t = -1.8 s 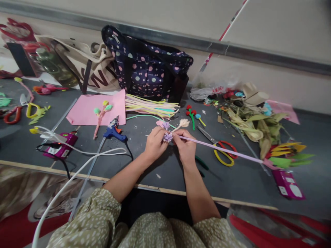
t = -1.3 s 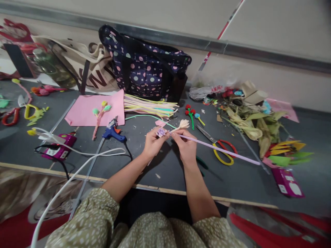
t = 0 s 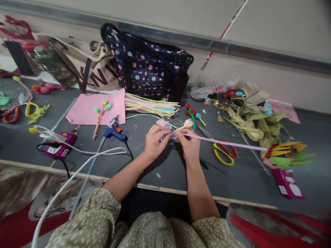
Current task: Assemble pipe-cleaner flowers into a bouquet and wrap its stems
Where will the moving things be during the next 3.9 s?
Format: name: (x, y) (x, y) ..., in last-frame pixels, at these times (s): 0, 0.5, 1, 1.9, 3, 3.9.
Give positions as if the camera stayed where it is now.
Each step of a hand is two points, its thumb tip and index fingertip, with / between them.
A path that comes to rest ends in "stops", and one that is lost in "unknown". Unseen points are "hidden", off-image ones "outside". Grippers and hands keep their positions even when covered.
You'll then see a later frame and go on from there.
long lilac pipe cleaner: (223, 142) (219, 145) (219, 141) (223, 136) (213, 133) (210, 132)
left hand: (171, 135)/(172, 133) (169, 135)/(171, 135) (172, 135)/(172, 137) (173, 141)/(175, 132) (173, 136)/(171, 138) (174, 138)/(171, 140)

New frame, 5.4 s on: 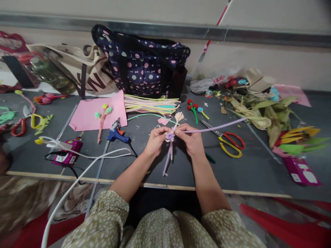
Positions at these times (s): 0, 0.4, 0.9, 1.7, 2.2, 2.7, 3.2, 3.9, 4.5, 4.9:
pipe-cleaner flower bouquet: (172, 135) (172, 135) (174, 136) (178, 133) (174, 133) (173, 133) (177, 131) (175, 127) (176, 129) (175, 132)
long lilac pipe cleaner: (213, 128) (218, 131) (215, 125) (221, 126) (218, 128) (216, 125) (225, 131) (220, 152) (220, 139) (217, 131)
left hand: (174, 133)/(173, 134) (175, 135)/(173, 134) (176, 136)/(173, 136) (168, 130)/(168, 124) (176, 133)/(173, 131) (175, 133)/(172, 132) (173, 130)/(169, 124) (173, 133)/(174, 132) (173, 132)/(173, 132) (175, 133)/(174, 134)
right hand: (175, 132)/(176, 133) (176, 131)/(176, 132) (176, 133)/(176, 134) (181, 128)/(181, 130) (177, 129)/(176, 131) (176, 130)/(175, 131) (182, 127)/(181, 129) (175, 132)/(173, 132) stops

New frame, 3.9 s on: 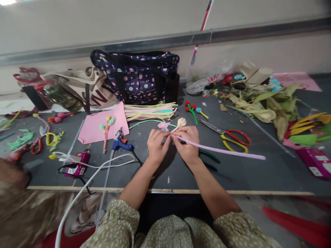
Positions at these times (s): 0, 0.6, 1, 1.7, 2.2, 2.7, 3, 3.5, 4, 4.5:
pipe-cleaner flower bouquet: (173, 131) (173, 132) (172, 135) (172, 137) (175, 141) (174, 140) (171, 141) (171, 143) (174, 139) (174, 136)
long lilac pipe cleaner: (219, 151) (217, 138) (213, 130) (210, 125) (205, 125) (211, 123) (209, 124) (205, 126) (211, 123) (212, 125)
left hand: (171, 137)/(172, 136) (171, 135)/(171, 136) (173, 137)/(172, 137) (174, 136)/(172, 138) (176, 143)/(175, 143) (177, 141)/(173, 140) (176, 141)/(172, 140) (176, 145)/(173, 144) (158, 128)/(159, 128) (175, 138)/(174, 136)
right hand: (173, 135)/(171, 135) (174, 134)/(173, 135) (174, 134)/(174, 134) (175, 135)/(175, 135) (177, 141)/(178, 140) (176, 135)/(177, 137) (175, 136)/(176, 138) (174, 139)/(175, 140) (179, 132)/(180, 134) (177, 132)/(177, 135)

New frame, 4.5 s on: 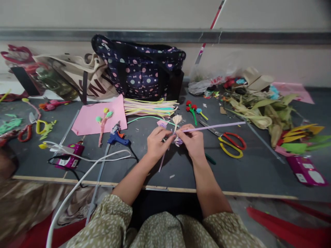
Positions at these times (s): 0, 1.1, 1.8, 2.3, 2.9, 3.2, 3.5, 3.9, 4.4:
long lilac pipe cleaner: (213, 127) (211, 131) (210, 130) (219, 132) (219, 140) (217, 144) (215, 137) (211, 130) (218, 134)
left hand: (175, 136)/(173, 134) (174, 137)/(172, 138) (173, 139)/(170, 139) (167, 130)/(168, 128) (174, 137)/(174, 135) (172, 135)/(172, 136) (173, 134)/(172, 137) (175, 137)/(173, 140) (176, 136)/(173, 137)

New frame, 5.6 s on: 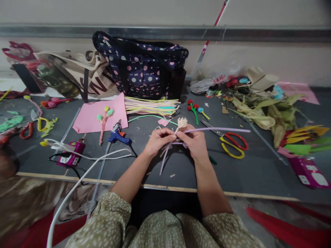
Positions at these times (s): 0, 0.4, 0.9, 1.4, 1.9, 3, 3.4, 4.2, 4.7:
pipe-cleaner flower bouquet: (175, 136) (175, 138) (172, 142) (172, 141) (171, 142) (173, 136) (173, 136) (172, 140) (172, 140)
long lilac pipe cleaner: (216, 129) (214, 129) (213, 129) (210, 125) (212, 127) (221, 139) (218, 134) (218, 126) (214, 126)

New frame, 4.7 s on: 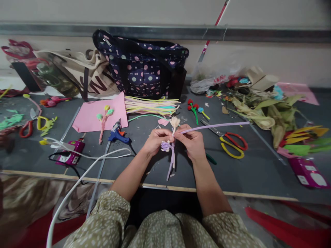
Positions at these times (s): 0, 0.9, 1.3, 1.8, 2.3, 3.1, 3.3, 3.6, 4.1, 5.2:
pipe-cleaner flower bouquet: (172, 140) (176, 134) (174, 132) (174, 135) (175, 138) (175, 132) (174, 134) (174, 138) (173, 143) (171, 141)
long lilac pipe cleaner: (214, 125) (228, 140) (221, 144) (222, 131) (214, 124) (223, 143) (222, 136) (215, 127) (209, 124) (207, 124)
left hand: (175, 139)/(172, 139) (173, 132)/(173, 132) (174, 135)/(174, 135) (175, 134)/(174, 137) (176, 138)/(175, 141) (174, 135)/(174, 137) (175, 134)/(174, 137) (177, 138)/(174, 139) (176, 142)/(173, 142) (174, 138)/(171, 141)
right hand: (175, 134)/(175, 134) (181, 128)/(181, 130) (177, 131)/(176, 133) (177, 131)/(176, 133) (176, 135)/(177, 135) (176, 132)/(176, 134) (176, 132)/(176, 135) (176, 135)/(177, 137) stops

